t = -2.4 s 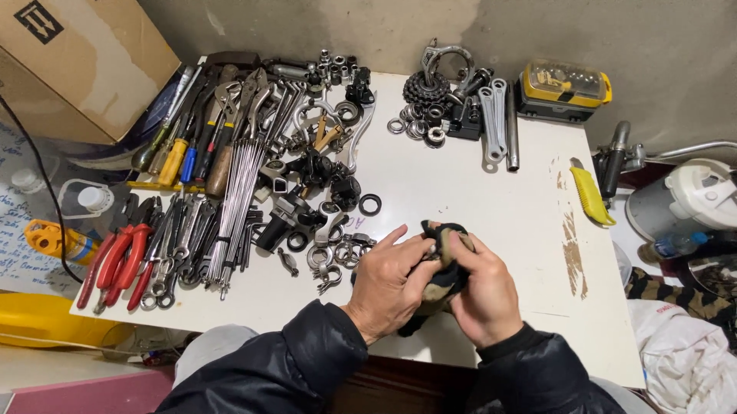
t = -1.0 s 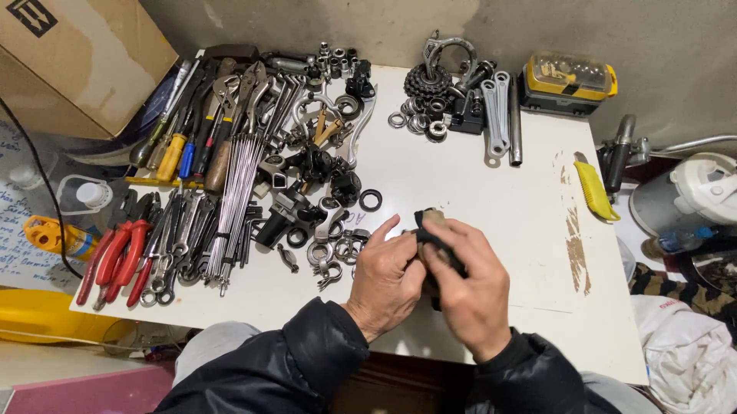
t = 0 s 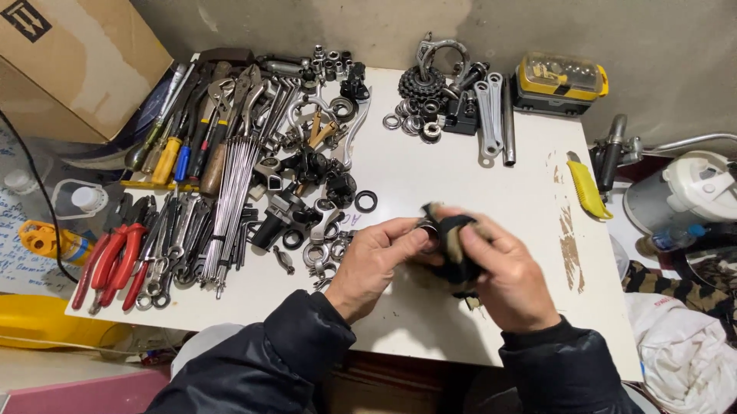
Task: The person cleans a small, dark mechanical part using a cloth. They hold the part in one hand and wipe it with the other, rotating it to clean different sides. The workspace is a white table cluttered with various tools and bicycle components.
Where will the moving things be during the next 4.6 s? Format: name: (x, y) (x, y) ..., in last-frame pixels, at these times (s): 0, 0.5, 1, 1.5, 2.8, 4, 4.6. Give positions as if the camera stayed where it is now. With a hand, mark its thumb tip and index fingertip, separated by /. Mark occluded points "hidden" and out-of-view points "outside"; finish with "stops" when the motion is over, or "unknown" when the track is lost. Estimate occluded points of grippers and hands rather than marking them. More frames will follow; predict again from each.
black and tan camouflage cloth: (456, 251) (445, 269) (450, 266) (442, 260) (447, 272) (436, 260) (434, 273)
small metal bearing cup ring: (427, 233) (428, 246) (424, 230) hidden (424, 244) (418, 248) (418, 244)
left hand: (428, 232)/(437, 226) (429, 244)/(446, 240) (433, 239)/(434, 225) (423, 262)/(434, 245) (433, 254)/(430, 232) (416, 256)/(430, 237) (418, 254)/(427, 238)
right hand: (463, 221)/(437, 205) (448, 247)/(436, 225) (455, 230)/(457, 215) (431, 256)/(432, 242) (448, 229)/(444, 222) (421, 259)/(424, 248) (430, 248)/(431, 236)

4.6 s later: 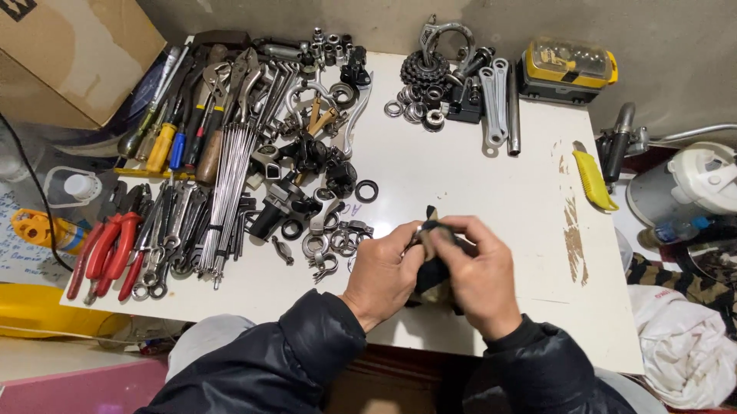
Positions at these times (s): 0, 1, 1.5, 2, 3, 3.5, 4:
black and tan camouflage cloth: (435, 263) (437, 254) (437, 248) (450, 262) (442, 263) stops
left hand: (418, 245)/(427, 228) (428, 243)/(437, 225) (424, 243)/(433, 225) (439, 248)/(442, 225) (433, 245)/(440, 241) (428, 241)/(442, 240) (435, 247)/(438, 226)
right hand: (431, 239)/(432, 226) (427, 243)/(432, 229) (423, 244)/(427, 231) (451, 224)/(450, 216) (437, 232)/(440, 224) (430, 235)/(432, 221) (438, 228)/(438, 216)

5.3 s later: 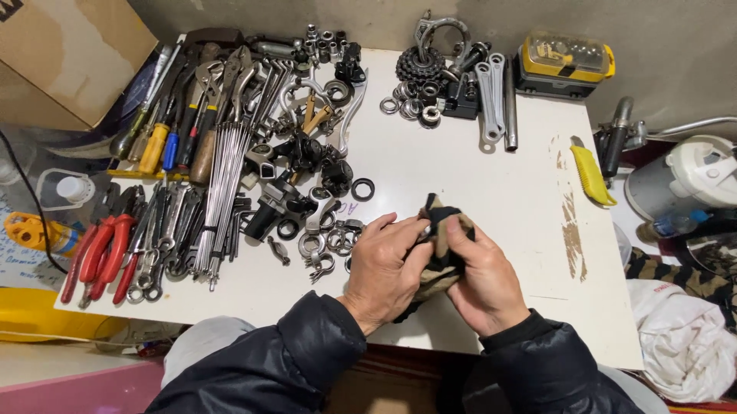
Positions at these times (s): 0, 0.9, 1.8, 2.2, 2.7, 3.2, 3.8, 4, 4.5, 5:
left hand: (434, 241)/(435, 226) (429, 243)/(434, 243) (437, 240)/(439, 224) (434, 242)/(440, 235) (435, 241)/(446, 230) (425, 244)/(435, 251) (436, 244)/(446, 230) (444, 246)/(443, 228) (442, 246)/(442, 226) (437, 247)/(447, 240)
right hand: (450, 214)/(432, 211) (425, 230)/(419, 215) (457, 213)/(446, 220) (453, 218)/(461, 249) (452, 219)/(454, 249) (444, 226)/(446, 243) (447, 230)/(443, 227) (463, 216)/(447, 222) (461, 211)/(447, 220) (450, 221)/(441, 223)

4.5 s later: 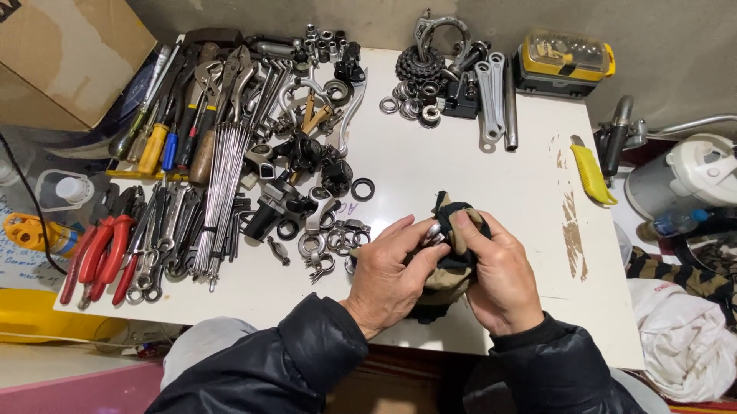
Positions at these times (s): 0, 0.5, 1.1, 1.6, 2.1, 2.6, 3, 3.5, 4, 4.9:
black and tan camouflage cloth: (450, 259) (445, 260) (439, 254) (435, 246) (433, 251) (438, 256) (447, 264) (449, 264) (439, 252) (440, 260)
left hand: (443, 244)/(443, 225) (437, 246)/(447, 238) (428, 247)/(440, 246) (416, 250)/(432, 240) (417, 245)/(432, 233) (421, 244)/(434, 231) (430, 248)/(433, 229) (435, 249)/(438, 229) (427, 241)/(443, 223) (429, 248)/(442, 235)
right hand: (462, 209)/(447, 218) (451, 220)/(442, 222) (437, 227)/(432, 223) (450, 254)/(430, 223) (429, 241)/(432, 232) (429, 244)/(429, 240) (451, 240)/(454, 245) (453, 242)/(462, 245) (439, 240)/(441, 233) (439, 252)/(445, 249)

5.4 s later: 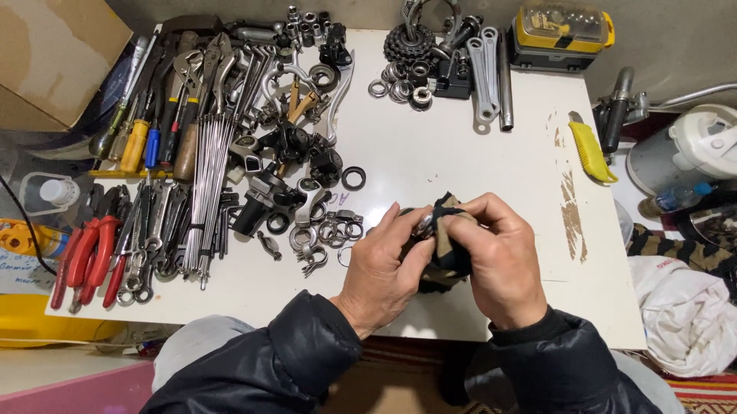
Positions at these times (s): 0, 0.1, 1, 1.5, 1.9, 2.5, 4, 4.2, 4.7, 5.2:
black and tan camouflage cloth: (447, 245) (438, 239) (443, 252) (434, 240) (435, 239) (435, 233) (442, 258) (435, 255) (440, 257) (426, 242)
small metal bearing cup ring: (425, 222) (422, 222) (425, 224) hidden hidden hidden (424, 230) (420, 231) (418, 219) (408, 219)
left hand: (431, 237)/(433, 208) (429, 234)/(433, 210) (427, 236)/(432, 211) (422, 237)/(432, 216) (423, 238)/(435, 219) (422, 233)/(432, 210) (427, 242)/(434, 221) (425, 241)/(434, 222) (429, 230)/(427, 212) (406, 204)/(421, 207)
right hand: (441, 223)/(444, 223) (433, 229)/(437, 221) (446, 226)/(456, 229) (435, 234)/(438, 228) (434, 234)/(437, 231) (438, 230)/(442, 223) (446, 232)/(449, 231) (440, 235)/(443, 238) (449, 212)/(453, 215) (432, 227)/(429, 200)

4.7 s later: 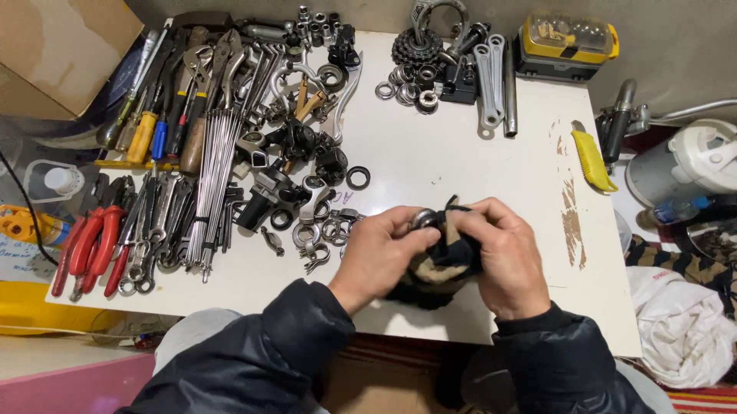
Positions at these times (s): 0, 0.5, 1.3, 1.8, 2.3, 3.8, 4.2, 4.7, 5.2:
black and tan camouflage cloth: (443, 259) (431, 244) (445, 242) (447, 244) (458, 235) (459, 240) (473, 220) (447, 234) (445, 233)
small metal bearing cup ring: (424, 221) (413, 221) (430, 232) (419, 221) (421, 220) (433, 247) (437, 226) hidden hidden
left hand: (434, 232)/(433, 214) (413, 205)/(426, 210) (434, 219)/(446, 225) (413, 206)/(432, 216) (414, 208)/(425, 217) (436, 233)/(454, 244) (446, 238)/(444, 218) (416, 242)/(427, 215) (421, 239)/(433, 221)
right hand: (454, 215)/(458, 218) (438, 229)/(435, 202) (446, 203)/(442, 187) (421, 275)/(459, 239) (470, 253)/(466, 207) (461, 233)/(460, 208) (499, 198)/(484, 183) (442, 219)/(444, 203) (459, 207)/(451, 206)

